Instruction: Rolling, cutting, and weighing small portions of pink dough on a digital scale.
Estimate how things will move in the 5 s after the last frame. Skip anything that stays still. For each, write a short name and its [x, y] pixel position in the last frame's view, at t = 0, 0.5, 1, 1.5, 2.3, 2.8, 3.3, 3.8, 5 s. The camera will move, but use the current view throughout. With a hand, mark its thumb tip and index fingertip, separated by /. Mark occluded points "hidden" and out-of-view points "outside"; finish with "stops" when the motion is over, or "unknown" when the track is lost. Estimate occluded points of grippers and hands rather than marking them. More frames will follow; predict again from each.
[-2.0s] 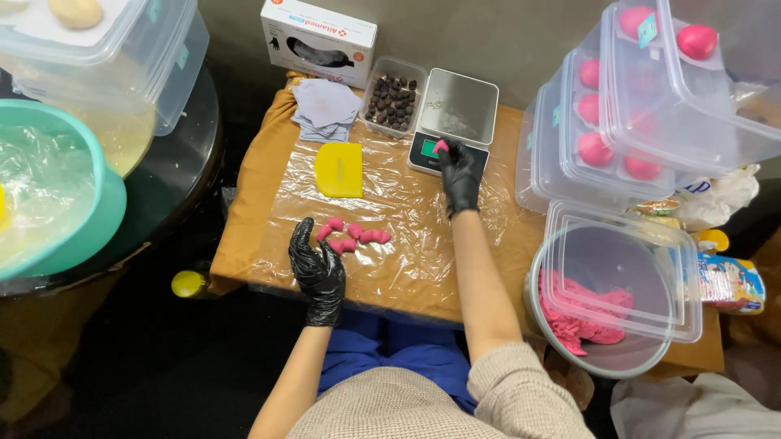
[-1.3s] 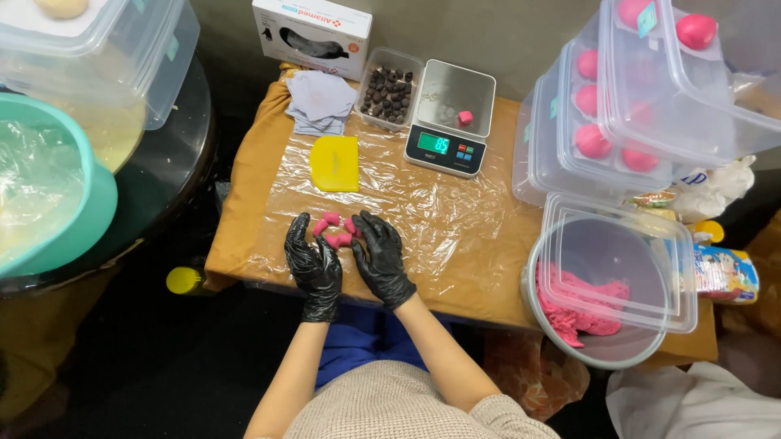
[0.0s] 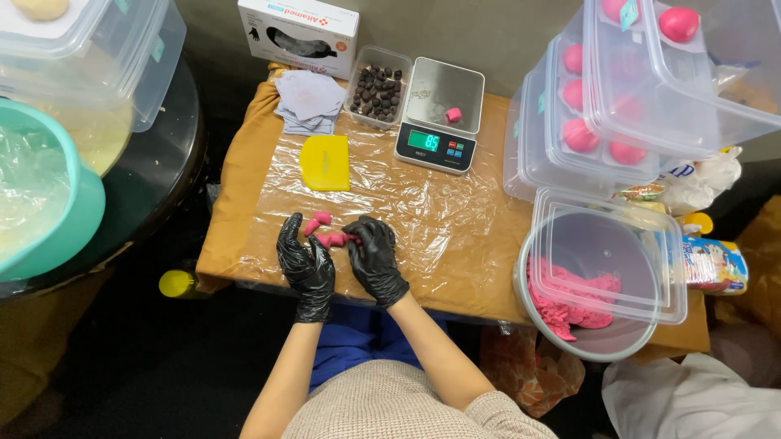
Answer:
pink dough chunk: [353, 238] [416, 175] [439, 104] stops
pink dough chunk: [323, 217] [323, 217] [323, 217] [323, 217] [324, 221] [428, 124] [434, 115] stops
pink dough chunk: [337, 239] [337, 239] [337, 239] [337, 239] [337, 239] [337, 239] [337, 239] [337, 239] [435, 115]
left hand: [317, 232]/[304, 219] [308, 234]/[295, 220] [304, 234]/[294, 220] [305, 235]/[295, 219] [305, 236]/[296, 220] [307, 235]/[297, 220] [305, 233]/[295, 219] [296, 241]/[293, 223] [300, 240]/[297, 224]
right hand: [350, 240]/[346, 228] [411, 173]/[416, 164] [451, 129]/[459, 123] [361, 234]/[357, 223] [315, 230]/[305, 216] [423, 128]/[427, 116] [409, 197]/[408, 189] [345, 246]/[332, 224] [435, 120]/[443, 114]

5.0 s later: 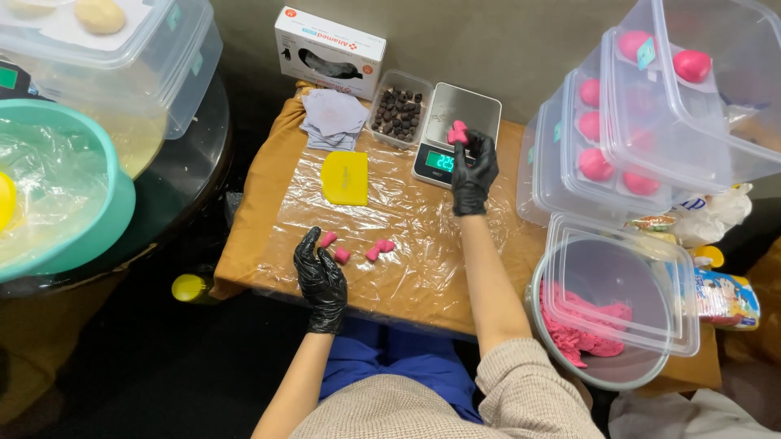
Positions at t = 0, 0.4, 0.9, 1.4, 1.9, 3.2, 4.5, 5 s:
pink dough chunk: [455, 135] [447, 121] stops
right hand: [455, 140]/[464, 134] [466, 134]/[475, 130] [394, 236]/[395, 220] [382, 263]/[378, 240] [393, 246]/[395, 234] [460, 136]/[463, 120] [428, 202]/[437, 182] [375, 263]/[376, 239]

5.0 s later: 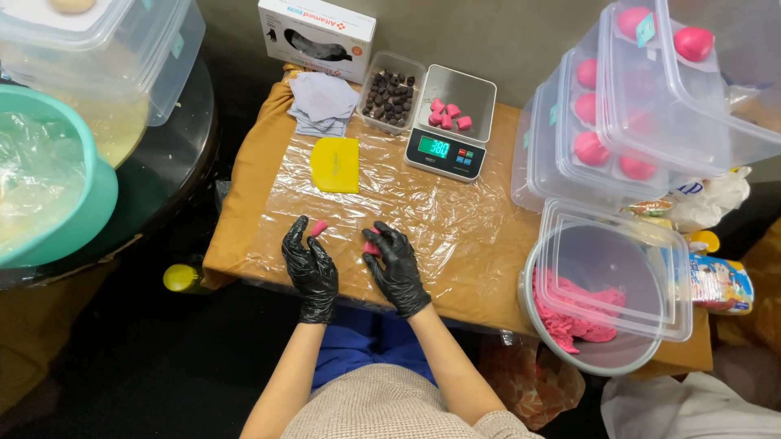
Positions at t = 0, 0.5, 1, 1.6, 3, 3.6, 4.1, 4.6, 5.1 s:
pink dough chunk: [375, 235] [378, 235] [381, 235] [346, 238] [484, 107] [460, 117] stops
pink dough chunk: [370, 248] [370, 247] hidden hidden [328, 232] [334, 227] [339, 230] [355, 238] [471, 143]
left hand: [307, 236]/[303, 220] [321, 234]/[314, 215] [321, 230]/[315, 217] [336, 236]/[340, 221] [332, 229]/[319, 215] [338, 230]/[329, 220] [343, 232]/[332, 228] [355, 242]/[348, 233] [339, 234]/[338, 223]
right hand: [363, 254]/[364, 230] [365, 252]/[361, 231] [383, 238]/[381, 227] [349, 232]/[346, 227] [482, 111]/[486, 97] [384, 241]/[373, 227] [364, 259]/[356, 248] [355, 243]/[353, 228] [465, 142]/[471, 136]

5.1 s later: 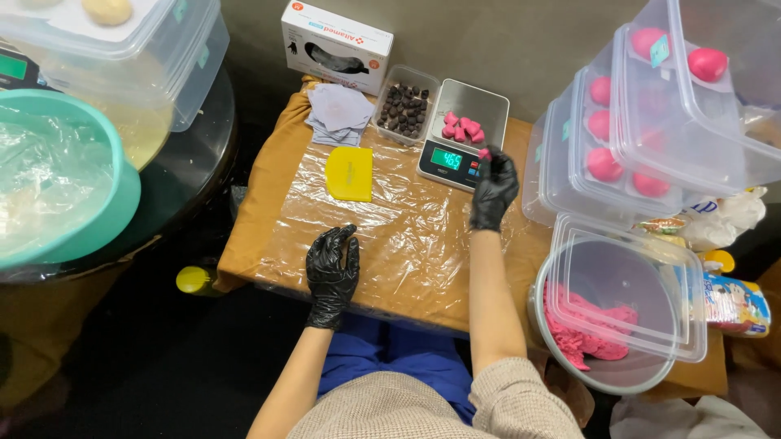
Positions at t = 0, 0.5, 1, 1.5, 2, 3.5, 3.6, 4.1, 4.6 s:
pink dough chunk: [484, 154] [489, 133] [489, 133] [489, 133] [491, 136] hidden [372, 253] [389, 239] [490, 131]
left hand: [354, 238]/[353, 227] [351, 237]/[351, 226] [341, 240]/[345, 224] [340, 240]/[341, 222] [345, 238]/[341, 222] [370, 256]/[368, 249] [370, 253]/[368, 247] [360, 252]/[357, 247] [356, 247]/[354, 238]
right hand: [479, 153]/[485, 147] [495, 140]/[497, 120] [475, 188]/[474, 174] [413, 233]/[407, 218] [497, 144]/[492, 120] [369, 253]/[371, 242] [366, 256]/[368, 243] [384, 240]/[388, 231] [497, 136]/[497, 120]

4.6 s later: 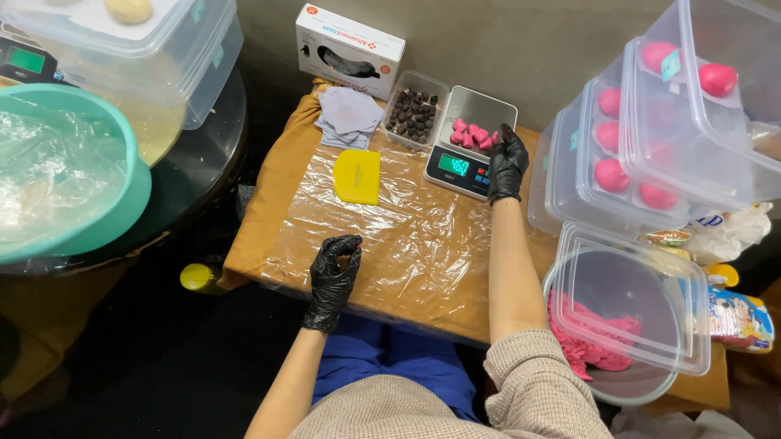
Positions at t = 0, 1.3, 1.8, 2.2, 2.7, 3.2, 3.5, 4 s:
small pink dough scrap: [359, 248] [368, 261] [374, 261] hidden hidden hidden [364, 248] [366, 250]
left hand: [361, 248]/[359, 238] [373, 258]/[368, 252] [373, 259]/[367, 253] [370, 260]/[366, 255] [367, 255]/[362, 250] stops
right hand: [503, 142]/[503, 126] [370, 265]/[375, 248] [367, 261]/[369, 249] [367, 257]/[370, 247] [496, 164]/[498, 157] [513, 150]/[516, 138] [474, 214]/[474, 202] [417, 263]/[417, 253]

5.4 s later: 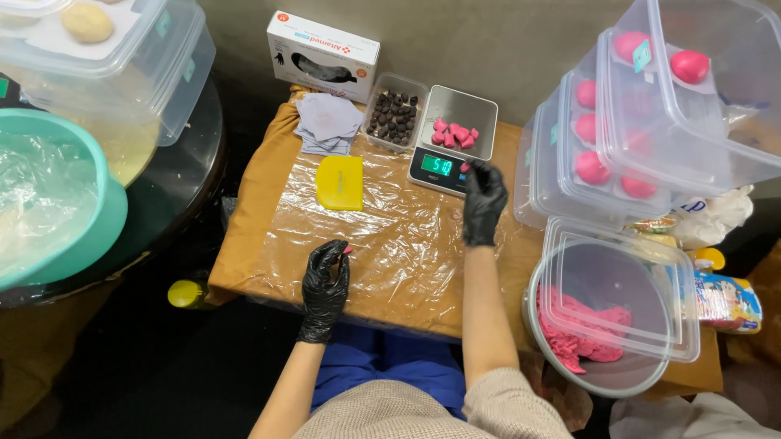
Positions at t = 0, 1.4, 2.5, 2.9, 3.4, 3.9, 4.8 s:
left hand: [347, 255]/[347, 242] [361, 264]/[358, 254] [358, 264]/[356, 255] [356, 262]/[354, 253] [361, 267]/[356, 257] [355, 263]/[351, 260] [355, 262]/[353, 257]
right hand: [464, 168]/[467, 160] [362, 263]/[365, 257] [360, 267]/[360, 263] [359, 270]/[354, 262] [357, 270]/[359, 266] [486, 174]/[490, 167] [370, 269]/[370, 260]

